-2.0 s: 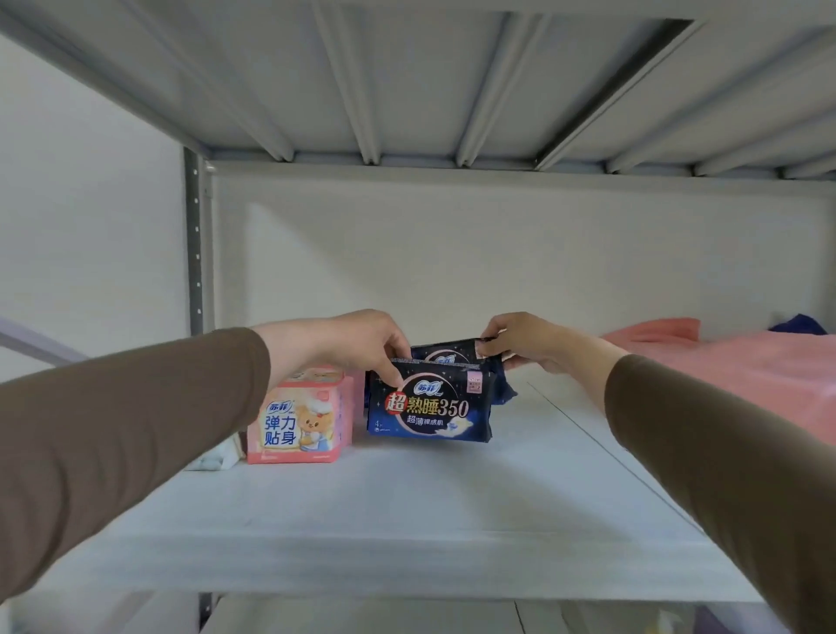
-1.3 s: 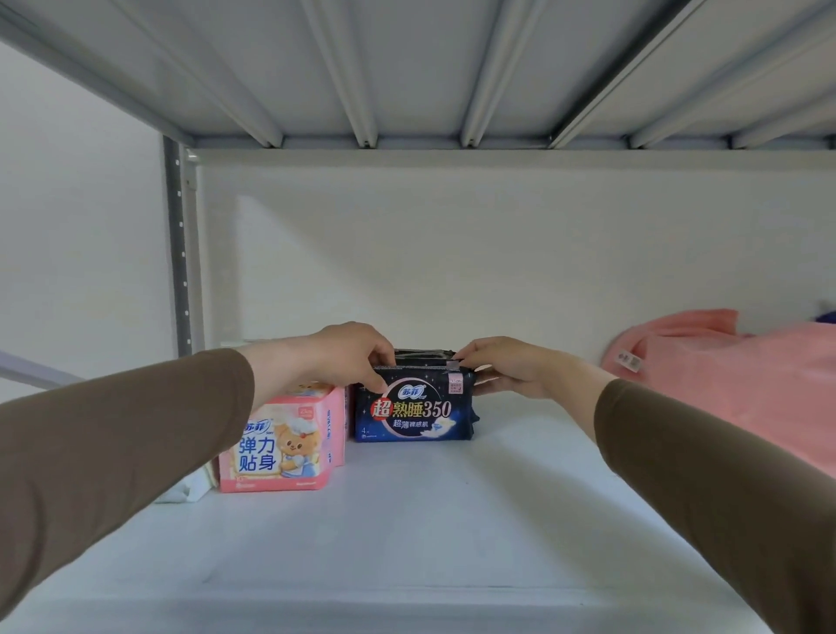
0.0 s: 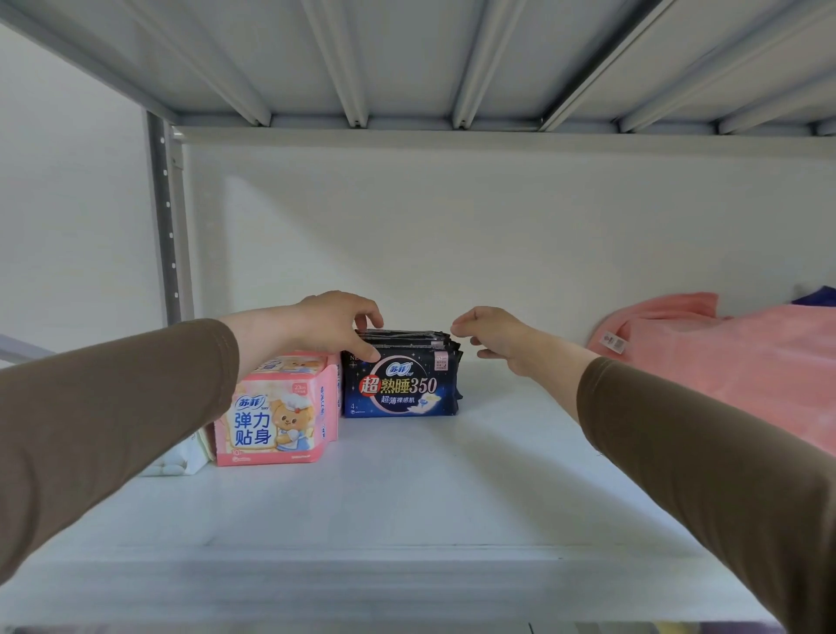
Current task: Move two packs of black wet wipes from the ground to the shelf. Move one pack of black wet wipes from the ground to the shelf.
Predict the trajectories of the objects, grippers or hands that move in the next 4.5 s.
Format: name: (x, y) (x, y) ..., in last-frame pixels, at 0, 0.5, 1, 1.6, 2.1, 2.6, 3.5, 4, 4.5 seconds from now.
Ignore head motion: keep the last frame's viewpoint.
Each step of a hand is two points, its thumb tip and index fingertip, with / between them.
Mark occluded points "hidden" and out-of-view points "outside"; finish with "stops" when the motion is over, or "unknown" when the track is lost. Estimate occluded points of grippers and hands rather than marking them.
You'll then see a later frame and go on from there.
left hand: (379, 355)/(381, 326) (389, 347)/(384, 287) (334, 409)/(338, 303) outside/(236, 548) outside outside outside outside outside
right hand: (454, 328)/(456, 328) (456, 326)/(462, 307) (379, 388)/(399, 318) outside/(307, 584) outside outside outside outside outside

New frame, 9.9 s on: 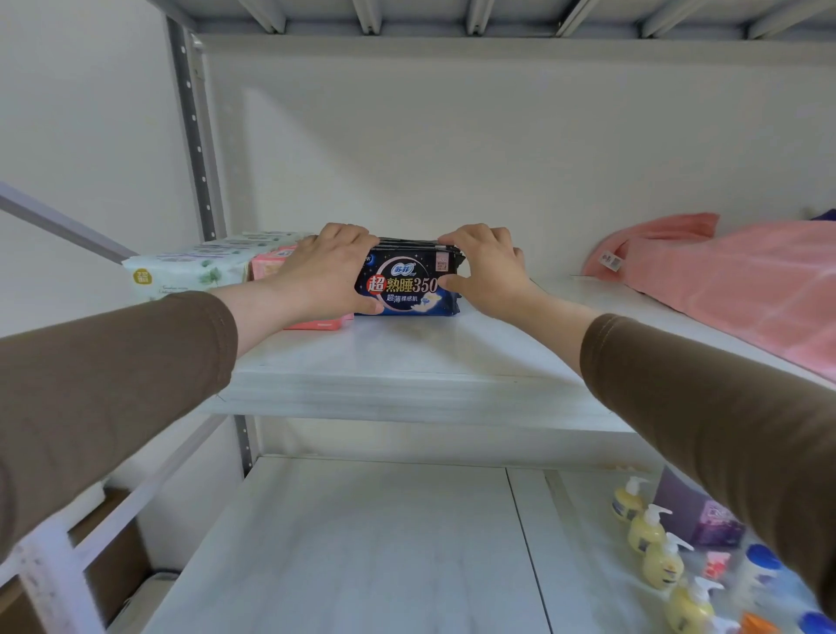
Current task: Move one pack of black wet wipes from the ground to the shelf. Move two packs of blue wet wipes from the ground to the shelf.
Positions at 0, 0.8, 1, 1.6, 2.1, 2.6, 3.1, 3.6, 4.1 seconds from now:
left hand: (383, 305)/(377, 237) (341, 473)/(347, 355) (337, 602)/(353, 465) outside outside outside outside outside outside
right hand: (444, 275)/(444, 236) (374, 464)/(400, 371) (379, 585)/(408, 477) outside outside outside outside outside outside

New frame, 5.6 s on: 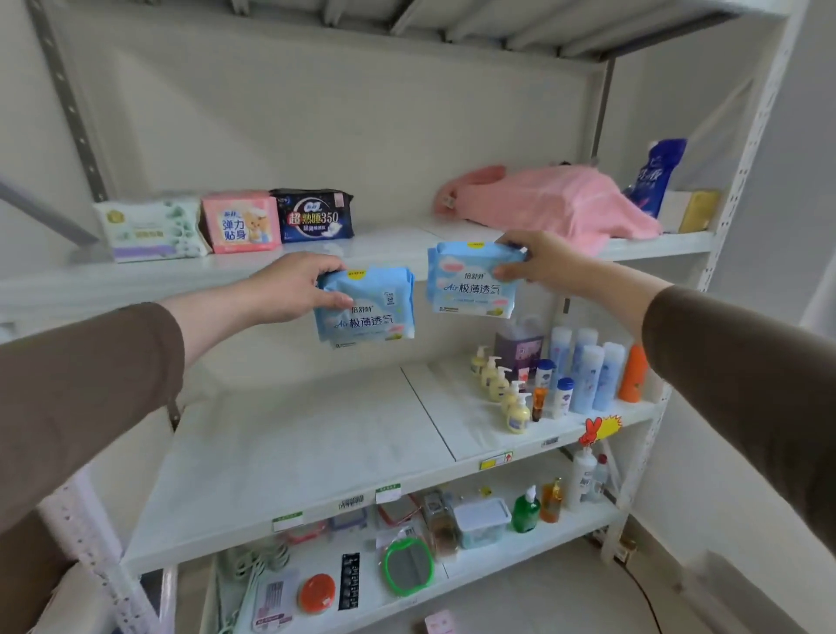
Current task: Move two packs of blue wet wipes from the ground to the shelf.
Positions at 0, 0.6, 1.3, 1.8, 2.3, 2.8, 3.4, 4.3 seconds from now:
blue wet wipes pack: (366, 306) (421, 208) (397, 214) (381, 215) stops
blue wet wipes pack: (473, 278) (481, 184) (406, 183) (383, 187) (379, 190) hidden hidden hidden
left hand: (352, 303)/(343, 295) (413, 202)/(412, 192) (390, 205)/(389, 198) (376, 206)/(370, 191) (374, 204)/(371, 191) (374, 198)/(370, 181) (390, 211)/(383, 171) (415, 394)/(415, 345)
right hand: (495, 274)/(498, 259) (492, 183)/(495, 172) (424, 183)/(416, 176) (396, 193)/(390, 191) (394, 190)/(389, 195) (396, 176)/(391, 181) (415, 194)/(411, 166) (437, 379)/(435, 340)

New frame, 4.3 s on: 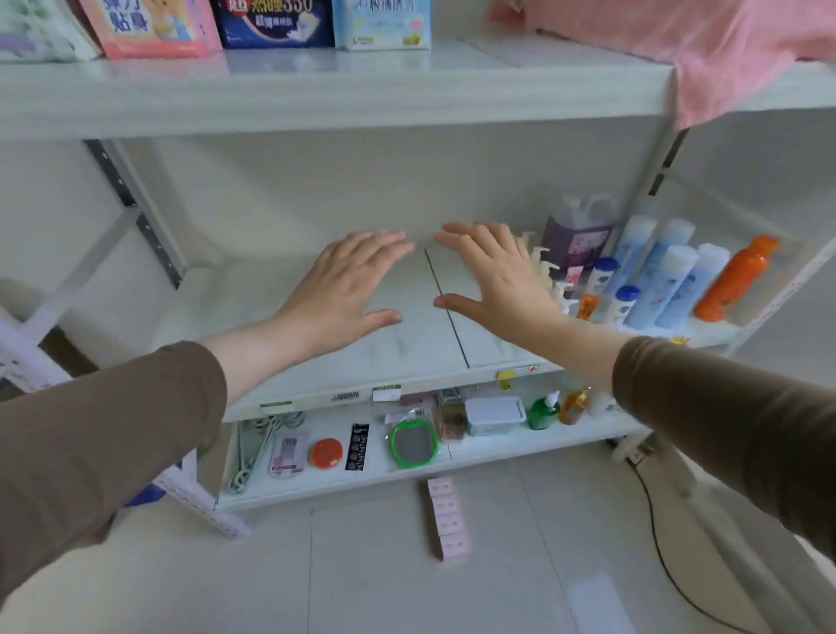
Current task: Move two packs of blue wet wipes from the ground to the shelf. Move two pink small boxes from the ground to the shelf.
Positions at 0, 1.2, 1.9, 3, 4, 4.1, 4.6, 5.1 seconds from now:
small pink box: (449, 526) (449, 526) (449, 526) (448, 542) (576, 350) (598, 312) (640, 49) outside
small pink box: (455, 546) (455, 546) (455, 546) (472, 560) (667, 374) (703, 331) (827, 27) outside
left hand: (401, 316)/(408, 244) (410, 553)/(420, 519) (436, 545)/(439, 521) (437, 556)/(440, 533) (557, 348)/(570, 328) (582, 312)/(581, 295) (632, 21)/outside outside
right hand: (435, 299)/(442, 238) (463, 552)/(472, 523) (462, 569)/(460, 538) (481, 586)/(484, 563) (673, 392)/(670, 359) (710, 352)/(704, 316) outside/(825, 7) outside

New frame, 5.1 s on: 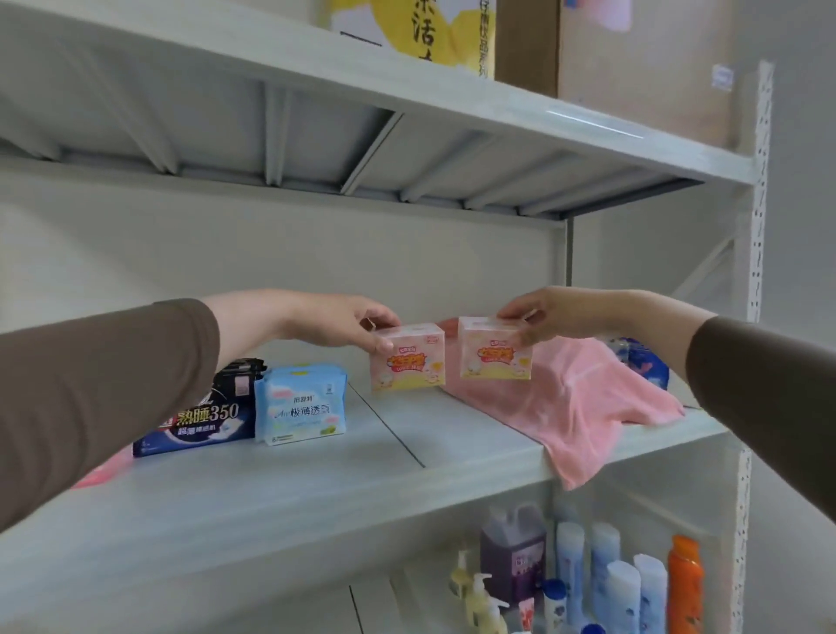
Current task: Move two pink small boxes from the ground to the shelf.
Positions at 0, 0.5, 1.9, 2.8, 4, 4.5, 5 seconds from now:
small pink box: (408, 358) (389, 377) (368, 386) stops
small pink box: (495, 348) (435, 330) (361, 359) (355, 366) (360, 365) (362, 364) hidden
left hand: (392, 347)/(400, 329) (377, 373)/(384, 358) (350, 340)/(346, 342) (346, 347)/(336, 351) (352, 347)/(341, 350) (353, 345)/(341, 339) (347, 355)/(342, 327)
right hand: (515, 346)/(497, 327) (446, 326)/(442, 308) (367, 362)/(363, 352) (358, 360)/(351, 360) (364, 359)/(361, 361) (364, 342)/(365, 336) (372, 363)/(368, 327)

